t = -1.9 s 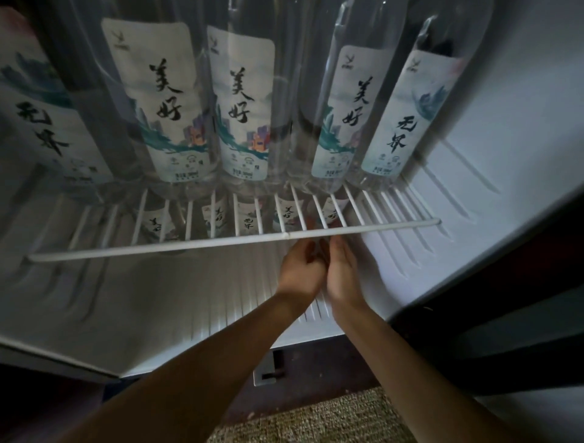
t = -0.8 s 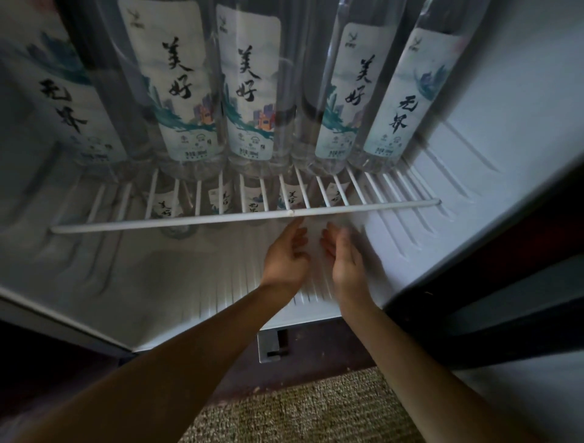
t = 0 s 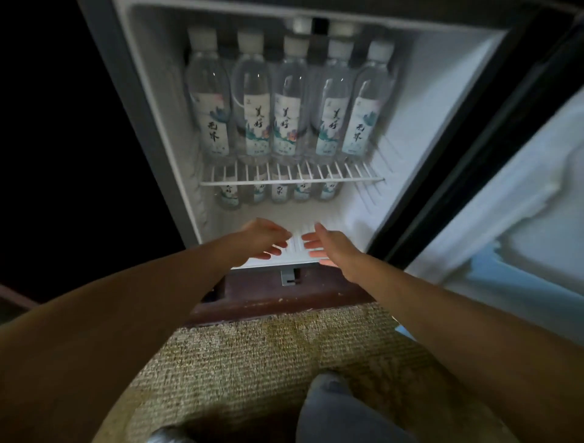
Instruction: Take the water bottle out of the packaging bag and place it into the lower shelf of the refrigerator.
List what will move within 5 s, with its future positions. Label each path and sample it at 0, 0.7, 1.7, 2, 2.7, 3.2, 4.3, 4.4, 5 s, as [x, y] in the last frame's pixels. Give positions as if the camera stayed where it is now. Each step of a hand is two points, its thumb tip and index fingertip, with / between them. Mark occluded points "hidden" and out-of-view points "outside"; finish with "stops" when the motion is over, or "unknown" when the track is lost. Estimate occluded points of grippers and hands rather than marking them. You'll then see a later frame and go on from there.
left hand: [291, 233]/[288, 237] [130, 316]/[141, 308] unknown
right hand: [316, 223]/[300, 241] [319, 253]/[257, 310] unknown

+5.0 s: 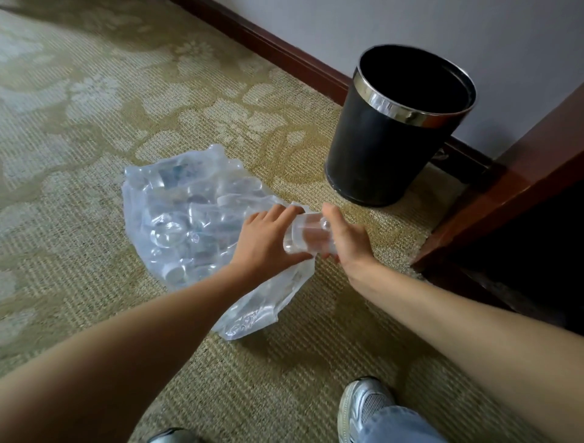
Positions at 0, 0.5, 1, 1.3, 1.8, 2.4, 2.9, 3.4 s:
clear water bottle with white cap: [308, 234] [344, 213] [367, 204] outside hidden hidden hidden hidden
left hand: [317, 257]/[302, 211] [364, 210]/[357, 224] [375, 159]/[378, 198] outside unknown
right hand: [323, 203]/[314, 225] [357, 147]/[346, 155] [383, 201]/[375, 205] [468, 158]/[447, 195] unknown

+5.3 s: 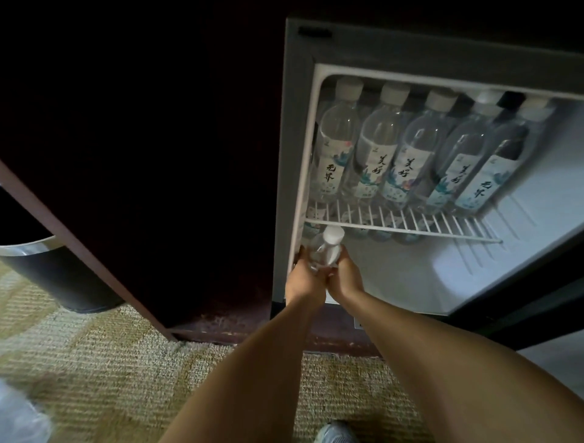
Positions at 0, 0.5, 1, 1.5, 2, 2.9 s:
clear water bottle with white cap: [324, 253] [317, 237] stops
left hand: [328, 265]/[309, 247] [310, 259]/[302, 256] [317, 261]/[305, 251] [303, 285]/[305, 275] [260, 323]/[271, 319] unknown
right hand: [324, 268]/[327, 251] [311, 251]/[320, 238] [304, 245]/[317, 241] [332, 276]/[330, 277] [309, 326]/[305, 313] outside

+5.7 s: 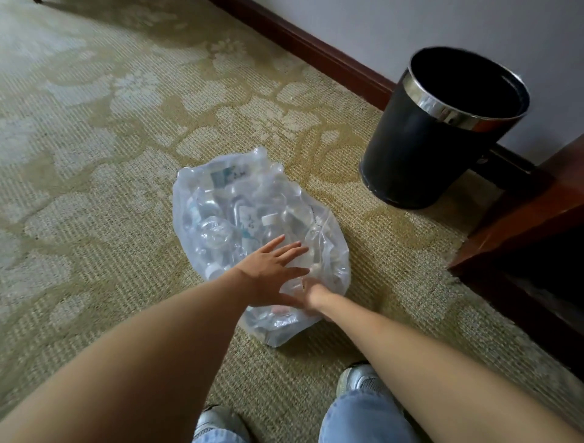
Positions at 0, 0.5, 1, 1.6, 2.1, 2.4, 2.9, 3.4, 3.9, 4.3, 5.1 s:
clear water bottle with white cap: [294, 301] [327, 278] [383, 266] outside hidden hidden hidden hidden hidden hidden hidden
translucent plastic packaging bag: [257, 242] [257, 241] [265, 229] stops
left hand: [307, 304]/[316, 265] [305, 285]/[329, 248] [354, 288]/[360, 243] [487, 305]/[512, 213] unknown
right hand: [283, 300]/[296, 281] [314, 274]/[321, 267] [425, 255]/[397, 273] outside outside unknown

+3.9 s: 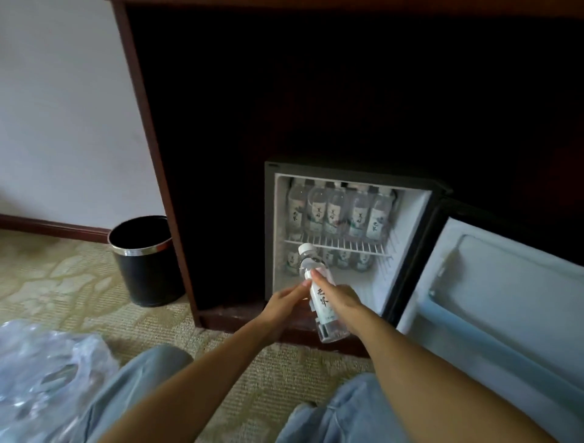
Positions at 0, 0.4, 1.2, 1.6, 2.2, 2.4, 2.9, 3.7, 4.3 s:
clear water bottle with white cap: [322, 294] [355, 298] [334, 302] [298, 294] [314, 276] [317, 268] [313, 262] [313, 258] [308, 258]
left hand: [314, 283]/[321, 295] [354, 284]/[355, 289] [336, 302]/[330, 303] [303, 303]/[295, 278] [315, 286]/[313, 267] [315, 278]/[314, 260] [312, 273]/[308, 268] [306, 266]/[306, 267] [295, 267]/[299, 267]
right hand: [310, 267]/[312, 297] [352, 270]/[348, 292] [330, 271]/[329, 294] [289, 269]/[291, 291] [306, 268]/[311, 273] [308, 265]/[315, 267] [305, 260]/[314, 263] [307, 253]/[312, 257] [306, 270]/[307, 283]

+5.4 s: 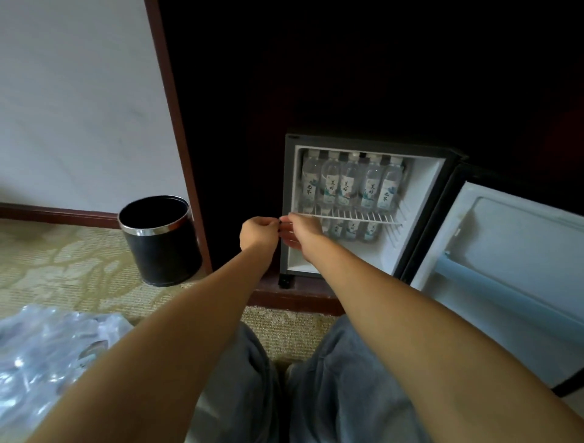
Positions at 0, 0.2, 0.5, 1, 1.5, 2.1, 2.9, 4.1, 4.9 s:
clear water bottle with pale blue label: hidden hidden hidden hidden hidden hidden hidden [106, 360] [127, 339]
translucent plastic packaging bag: [50, 356] [50, 356] [50, 356] [50, 356] [50, 356] [50, 356] [50, 356] [46, 355] [33, 353]
left hand: [272, 218]/[276, 219] [262, 221]/[266, 222] [254, 228]/[256, 231] [64, 312]/[62, 310] outside [22, 363]/[30, 350] [99, 372]/[90, 334] [105, 382]/[109, 350] [125, 351]/[114, 330]
right hand: [290, 217]/[278, 223] [283, 220]/[275, 225] [278, 221]/[271, 226] [96, 259]/[90, 266] [2, 330]/[0, 338] [76, 330]/[77, 333] [95, 399]/[99, 375] [90, 368]/[107, 359] [151, 316]/[143, 332]

